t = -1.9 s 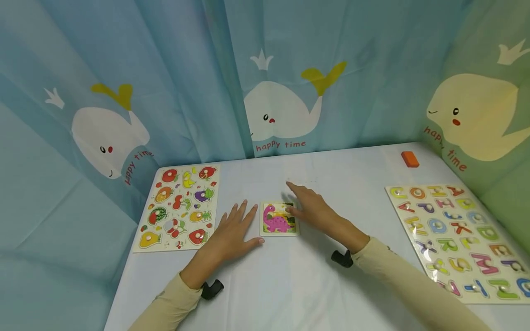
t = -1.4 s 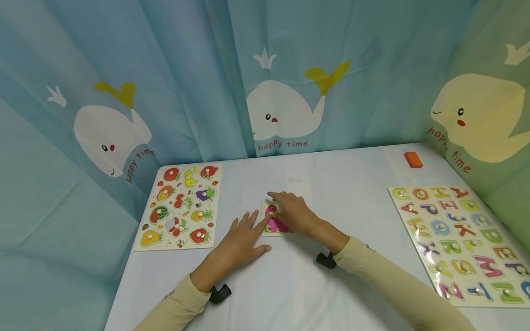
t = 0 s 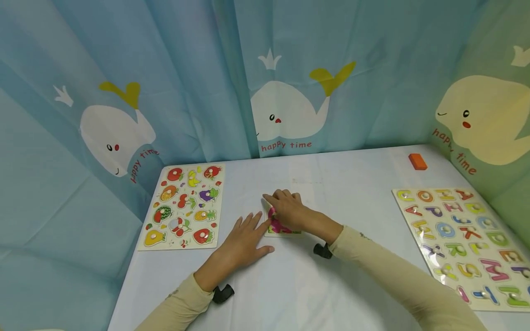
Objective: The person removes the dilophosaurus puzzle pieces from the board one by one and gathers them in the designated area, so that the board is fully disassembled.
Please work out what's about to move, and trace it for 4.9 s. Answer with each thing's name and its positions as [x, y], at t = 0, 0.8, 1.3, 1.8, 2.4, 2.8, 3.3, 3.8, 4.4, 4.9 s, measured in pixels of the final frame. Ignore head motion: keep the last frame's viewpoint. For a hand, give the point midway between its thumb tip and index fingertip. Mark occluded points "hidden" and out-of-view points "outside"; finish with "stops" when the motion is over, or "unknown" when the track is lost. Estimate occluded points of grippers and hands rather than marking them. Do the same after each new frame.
white jigsaw piece with pink dinosaur head: hidden hidden hidden hidden [273, 207] [272, 205] [307, 191] [330, 195] stops
right hand: [278, 207] [280, 211] [280, 210] [279, 210] [279, 211] [280, 206] [318, 188] [341, 192] [340, 193] [326, 188]

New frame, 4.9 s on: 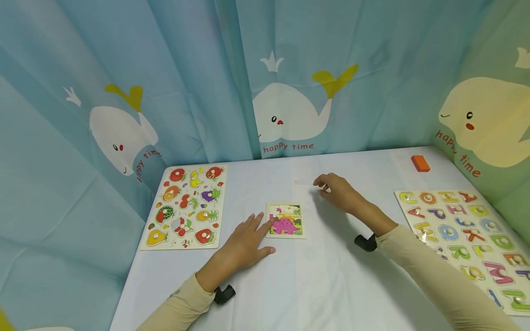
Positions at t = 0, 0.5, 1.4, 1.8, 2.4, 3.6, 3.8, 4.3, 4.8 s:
mostly white jigsaw piece with pink tab: [285, 210] [285, 210] [283, 209] [282, 209] [282, 209] [303, 192] [323, 188] [351, 194] [350, 194]
right hand: [327, 189] [297, 206] [294, 210] [293, 209] [294, 212] [318, 192] [338, 187] [367, 190] [363, 192]

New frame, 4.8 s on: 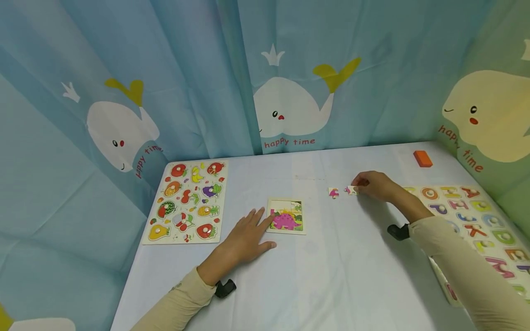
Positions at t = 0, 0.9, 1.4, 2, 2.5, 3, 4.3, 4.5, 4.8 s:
corner jigsaw piece with green leaves: [296, 206] [296, 206] [296, 206] [294, 206] [295, 206] [294, 206] [293, 203] [297, 198] [328, 182]
right hand: [365, 188] [307, 203] [302, 206] [302, 207] [304, 209] [304, 208] [303, 206] [309, 199] [339, 185]

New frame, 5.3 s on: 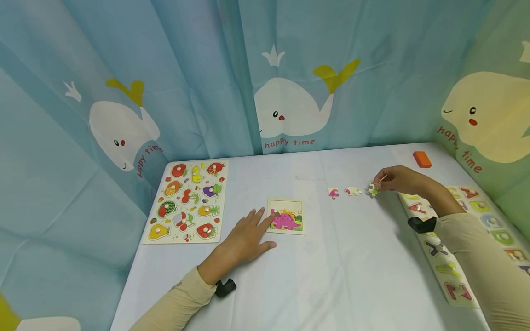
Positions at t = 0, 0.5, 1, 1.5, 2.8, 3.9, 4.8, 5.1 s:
jigsaw piece with pink dinosaur neck: [277, 216] [277, 216] [277, 216] [277, 216] [276, 214] [281, 210] [336, 205] [336, 206]
right hand: [386, 187] [385, 189] [332, 191] [290, 215] [290, 216] [298, 206] [350, 206] [349, 205]

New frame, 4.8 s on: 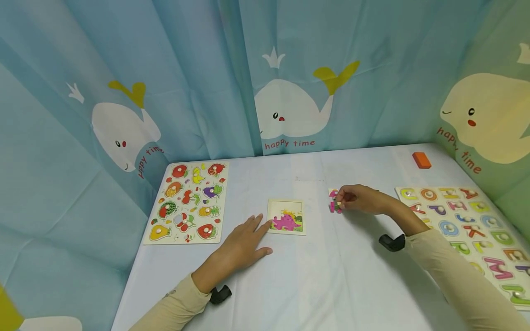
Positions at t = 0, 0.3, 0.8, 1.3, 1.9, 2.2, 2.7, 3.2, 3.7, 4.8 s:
pink and yellow jigsaw piece: [287, 216] [287, 216] [287, 216] [287, 216] [286, 215] [287, 216] [287, 214] [288, 213] [288, 212] [356, 207]
right hand: [349, 206] [349, 206] [343, 203] [308, 211] [296, 216] [297, 215] [298, 217] [297, 214] [298, 210] [369, 202]

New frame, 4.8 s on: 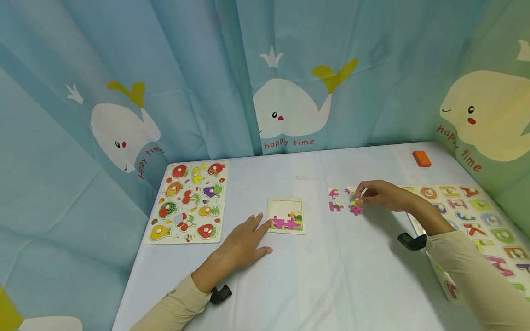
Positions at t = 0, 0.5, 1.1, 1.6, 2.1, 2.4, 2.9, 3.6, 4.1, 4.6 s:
right hand: [369, 201] [366, 202] [358, 198] [318, 208] [306, 218] [306, 217] [306, 216] [307, 213] stops

